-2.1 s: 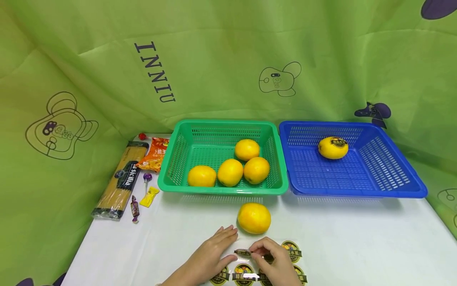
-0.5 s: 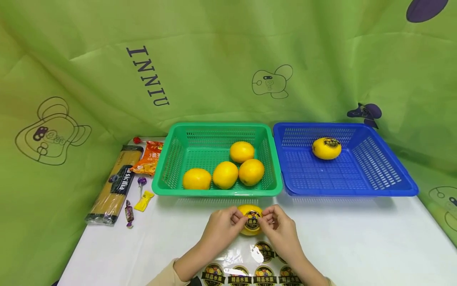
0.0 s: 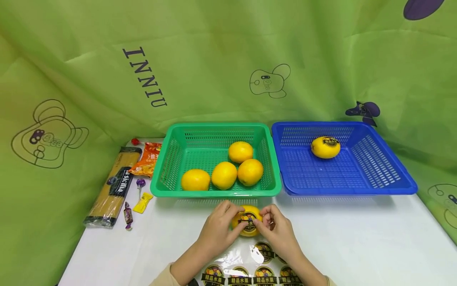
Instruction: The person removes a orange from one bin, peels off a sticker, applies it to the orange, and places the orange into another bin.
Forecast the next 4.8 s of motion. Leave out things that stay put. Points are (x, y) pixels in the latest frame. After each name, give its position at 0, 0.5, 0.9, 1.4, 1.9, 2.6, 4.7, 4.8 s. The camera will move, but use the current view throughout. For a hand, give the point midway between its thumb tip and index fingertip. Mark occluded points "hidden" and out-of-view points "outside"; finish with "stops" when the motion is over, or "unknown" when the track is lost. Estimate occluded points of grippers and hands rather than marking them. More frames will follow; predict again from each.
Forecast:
orange: (248, 220) (247, 219) (247, 220) (248, 220) (248, 221) (248, 222) (311, 133) (309, 132)
round black and gold sticker: (248, 221) (248, 219) (248, 219) (248, 221) (249, 221) (250, 223) (311, 132) (310, 131)
left hand: (246, 219) (249, 219) (248, 221) (248, 221) (247, 220) (247, 221) (308, 133) (307, 133)
right hand: (256, 220) (253, 221) (254, 221) (250, 220) (251, 220) (286, 212) (375, 200) (376, 200)

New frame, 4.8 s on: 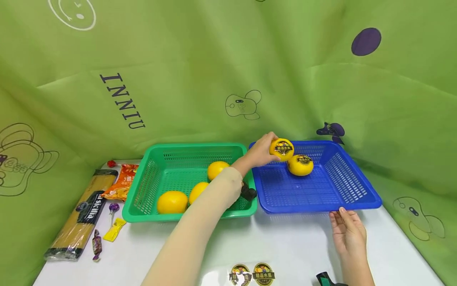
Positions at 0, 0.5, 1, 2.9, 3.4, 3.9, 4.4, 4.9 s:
orange: (282, 149) (279, 158) (278, 163) (270, 166) stops
round black and gold sticker: (283, 148) (282, 154) (281, 159) (275, 163) stops
left hand: (281, 149) (280, 157) (278, 162) (277, 154) (269, 222) (208, 244) (189, 220) (189, 220)

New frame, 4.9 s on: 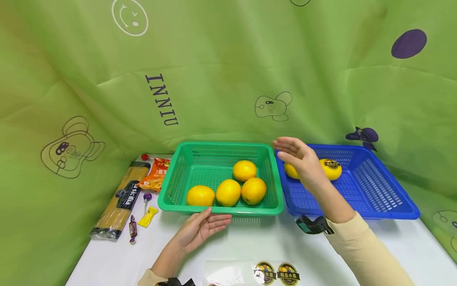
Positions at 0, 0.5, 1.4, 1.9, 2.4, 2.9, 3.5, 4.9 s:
orange: (245, 171) (245, 171) (240, 157) (255, 171) (266, 233) (252, 238) stops
left hand: (218, 213) (217, 214) (218, 214) (217, 212) (218, 211) (218, 210) (218, 210) (255, 277)
right hand: (278, 147) (239, 153) (239, 154) (256, 169) (269, 232) (251, 238) (251, 235) (270, 267)

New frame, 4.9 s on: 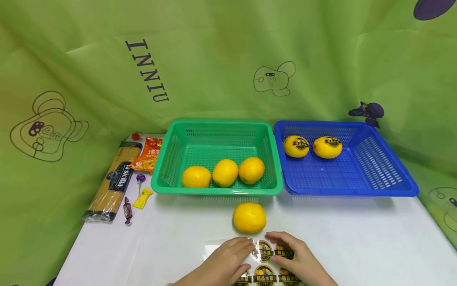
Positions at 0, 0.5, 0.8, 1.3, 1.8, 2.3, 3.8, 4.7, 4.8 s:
round black and gold sticker: (264, 252) (264, 252) (264, 252) (262, 254) (260, 257) (257, 253) (252, 217) stops
left hand: (253, 257) (254, 252) (255, 256) (255, 256) (256, 256) (250, 254) (242, 216) (251, 215) (251, 214)
right hand: (268, 247) (264, 250) (262, 250) (265, 251) (265, 253) (265, 246) (258, 212) (255, 212) (253, 214)

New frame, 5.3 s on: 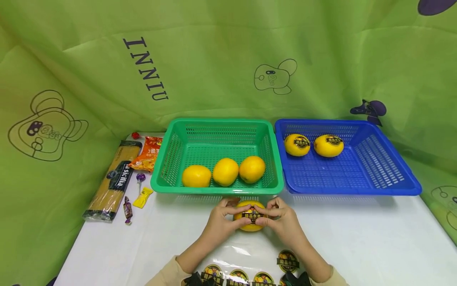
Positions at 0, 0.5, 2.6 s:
orange: (250, 216) (250, 216) (289, 210)
round black and gold sticker: (251, 215) (251, 214) (288, 212)
left hand: (250, 215) (248, 213) (285, 210)
right hand: (255, 216) (257, 212) (373, 192)

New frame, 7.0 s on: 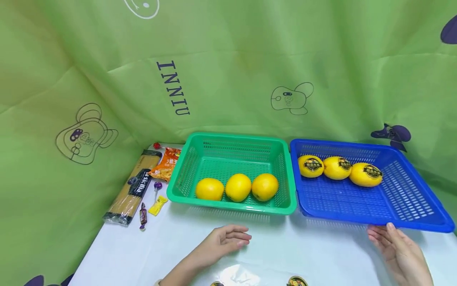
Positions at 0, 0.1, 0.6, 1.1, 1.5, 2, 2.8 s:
orange: (210, 190) (210, 190) (210, 190) (210, 190) (210, 190) (208, 190) (215, 177)
left hand: (245, 236) (237, 226) (227, 209) stops
right hand: (384, 227) (377, 231) (349, 206) (243, 158) (212, 174) (206, 188) (215, 177)

